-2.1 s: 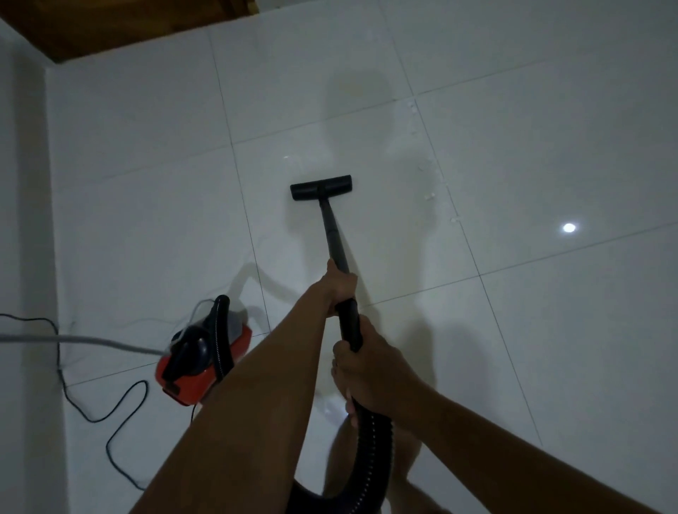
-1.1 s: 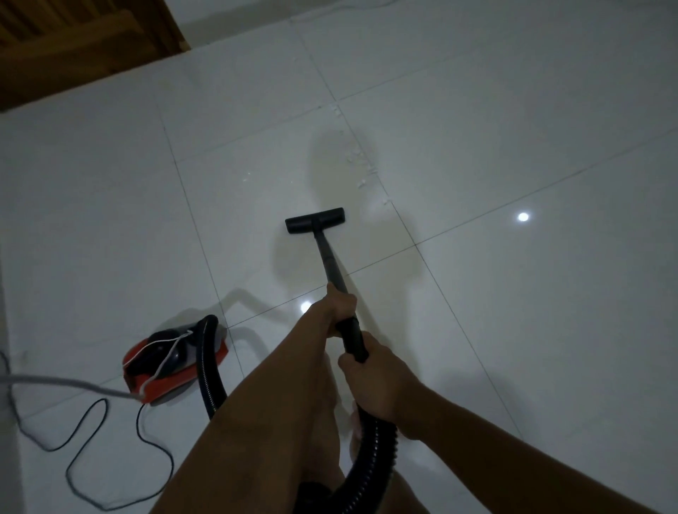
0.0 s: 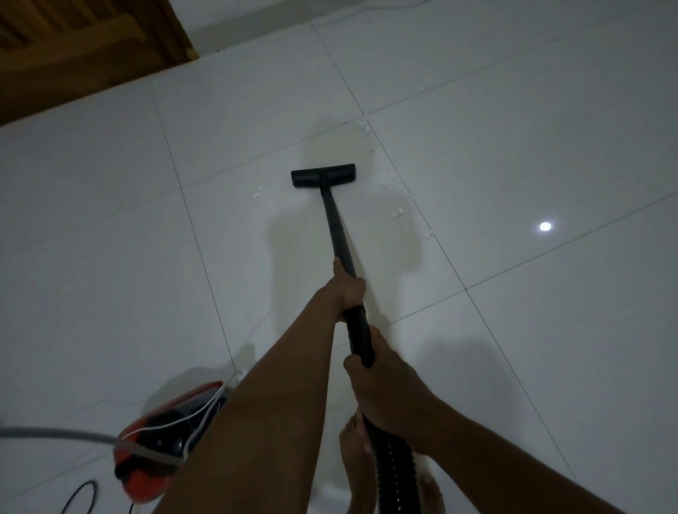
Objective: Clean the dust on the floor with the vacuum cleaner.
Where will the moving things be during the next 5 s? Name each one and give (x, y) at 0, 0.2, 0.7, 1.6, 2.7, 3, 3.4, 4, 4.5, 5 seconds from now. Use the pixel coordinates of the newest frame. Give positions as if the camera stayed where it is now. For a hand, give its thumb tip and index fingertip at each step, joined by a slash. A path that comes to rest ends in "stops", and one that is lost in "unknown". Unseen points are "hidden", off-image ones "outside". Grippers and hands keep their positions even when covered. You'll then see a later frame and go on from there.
black vacuum wand with floor nozzle and hose: (340, 246) (336, 220) (335, 205) (432, 456) outside outside outside (542, 445) (537, 382) (536, 323)
left hand: (361, 282)/(337, 257) (355, 255)/(334, 232) (351, 238)/(329, 216) (446, 479)/(406, 428) outside/(469, 511) outside/(471, 489) outside/(493, 491) (555, 483)/(508, 435) (552, 420)/(504, 380) (550, 360)/(504, 330)
right hand: (347, 356)/(349, 324) (336, 316)/(342, 289) (333, 288)/(342, 269) outside outside outside outside outside outside/(605, 493) (609, 479)/(599, 421)

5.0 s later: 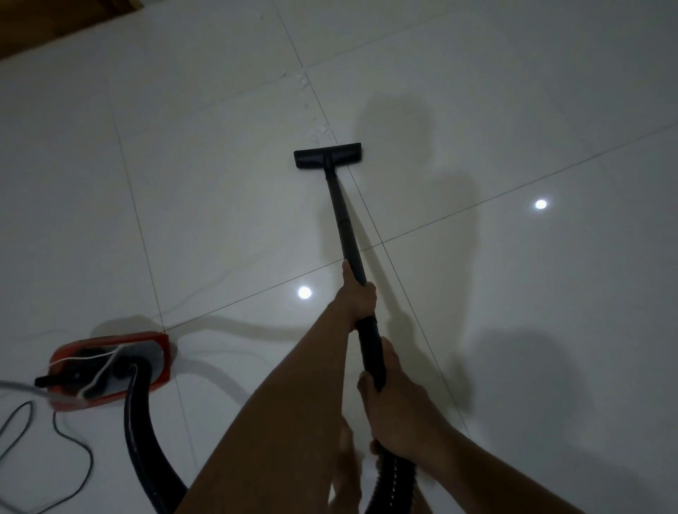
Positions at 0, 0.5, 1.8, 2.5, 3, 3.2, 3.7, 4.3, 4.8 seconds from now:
black vacuum wand with floor nozzle and hose: (350, 246) (359, 213) (341, 128) (337, 98) (322, 76) (314, 66) (296, 46) (284, 9) outside
left hand: (373, 285)/(345, 260) (382, 252)/(353, 230) (366, 171)/(338, 156) (360, 141)/(331, 130) (346, 118)/(319, 109) (338, 108)/(311, 99) (320, 85)/(298, 83) (310, 51)/(289, 49) (309, 36)/(288, 35)
right hand: (359, 371)/(379, 329) (374, 319)/(384, 286) (360, 204)/(370, 178) (357, 155)/(366, 146) (340, 132)/(352, 119) (331, 116)/(345, 104) (310, 98)/(325, 83) (296, 54)/(309, 42) (292, 35)/(307, 24)

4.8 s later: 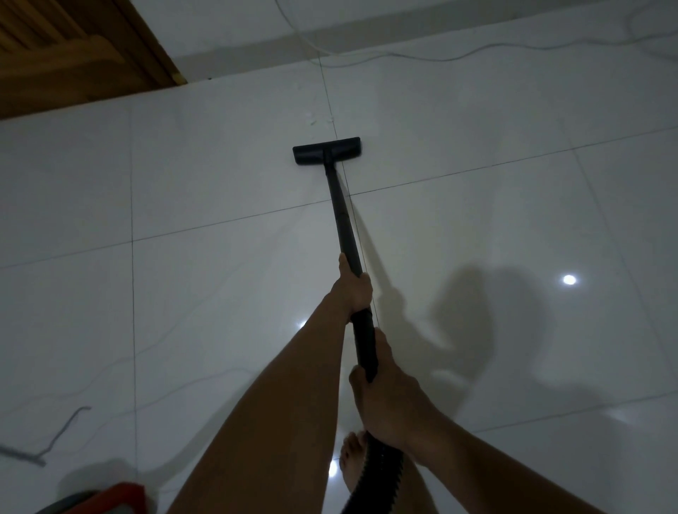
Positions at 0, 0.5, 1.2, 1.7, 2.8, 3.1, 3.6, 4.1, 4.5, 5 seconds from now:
black vacuum wand with floor nozzle and hose: (346, 238) (345, 197) (316, 150) (296, 126) (282, 85) (281, 85) (279, 99) (268, 135) (268, 179) (261, 206)
left hand: (367, 277)/(341, 254) (365, 237)/(339, 218) (338, 191)/(315, 177) (316, 168)/(295, 155) (303, 126)/(284, 116) (301, 127)/(286, 117) (299, 139)/(284, 128) (297, 180)/(281, 168) (297, 225)/(284, 211) (297, 253)/(282, 237)
right hand: (348, 363)/(370, 319) (350, 305)/(370, 269) (319, 235)/(335, 214) (290, 209)/(308, 188) (277, 157)/(294, 140) (276, 147)/(295, 137) (274, 163)/(289, 156) (266, 213)/(269, 196) (251, 260)/(276, 248) (234, 317)/(268, 290)

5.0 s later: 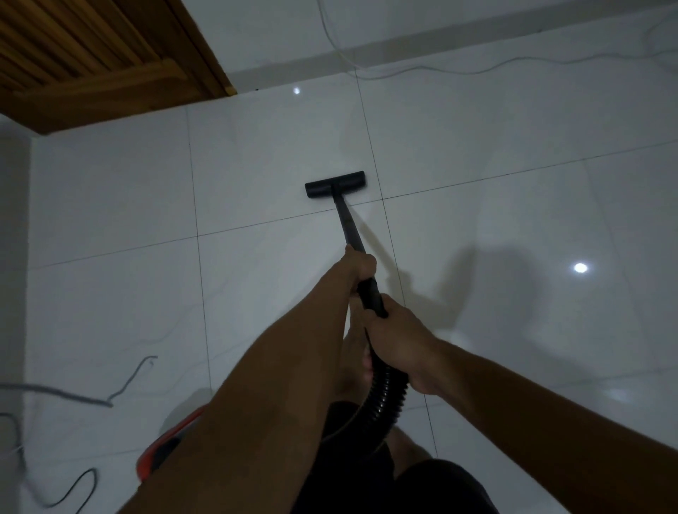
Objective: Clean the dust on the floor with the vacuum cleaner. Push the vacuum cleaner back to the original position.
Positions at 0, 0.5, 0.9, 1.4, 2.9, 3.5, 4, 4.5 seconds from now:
black vacuum wand with floor nozzle and hose: (353, 236) (342, 246) (334, 208) (340, 235) outside outside (1, 503) (99, 477)
left hand: (369, 264)/(353, 250) (359, 276)/(348, 264) (349, 239)/(337, 223) (354, 265)/(343, 246) outside outside outside outside/(30, 512)
right hand: (361, 312)/(368, 294) (342, 318)/(345, 311) (335, 273)/(337, 263) (333, 312)/(336, 301) outside outside outside/(116, 497) (131, 444)/(146, 433)

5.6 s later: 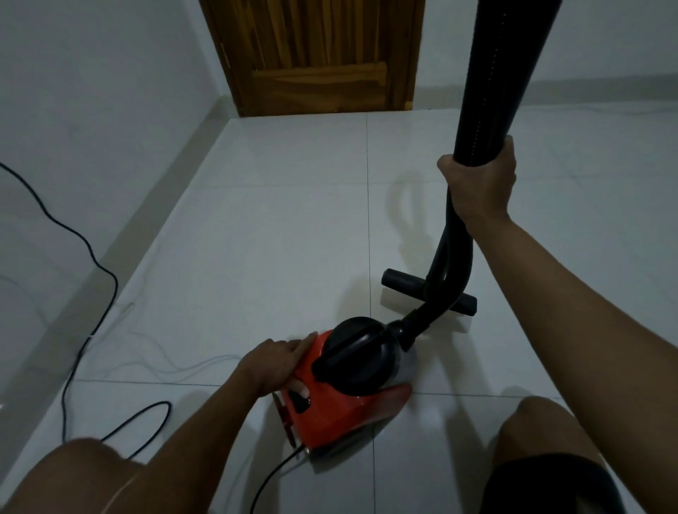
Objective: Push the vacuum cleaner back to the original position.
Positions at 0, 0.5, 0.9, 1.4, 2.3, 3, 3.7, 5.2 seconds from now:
black vacuum wand with floor nozzle and hose: (482, 143) (494, 138) (509, 134) outside hidden outside outside (211, 18)
red and black canister vacuum cleaner body: (347, 384) (347, 384) (355, 384) (372, 311) outside outside (185, 39) (220, 115)
left hand: (314, 395)/(312, 328) (354, 323)/(341, 326) (388, 351)/(375, 350) (442, 247)/(411, 270) outside outside (192, 11)/(190, 21) (214, 89)/(212, 98)
right hand: (446, 160)/(473, 145) (454, 164)/(483, 150) (467, 169)/(494, 158) outside unknown

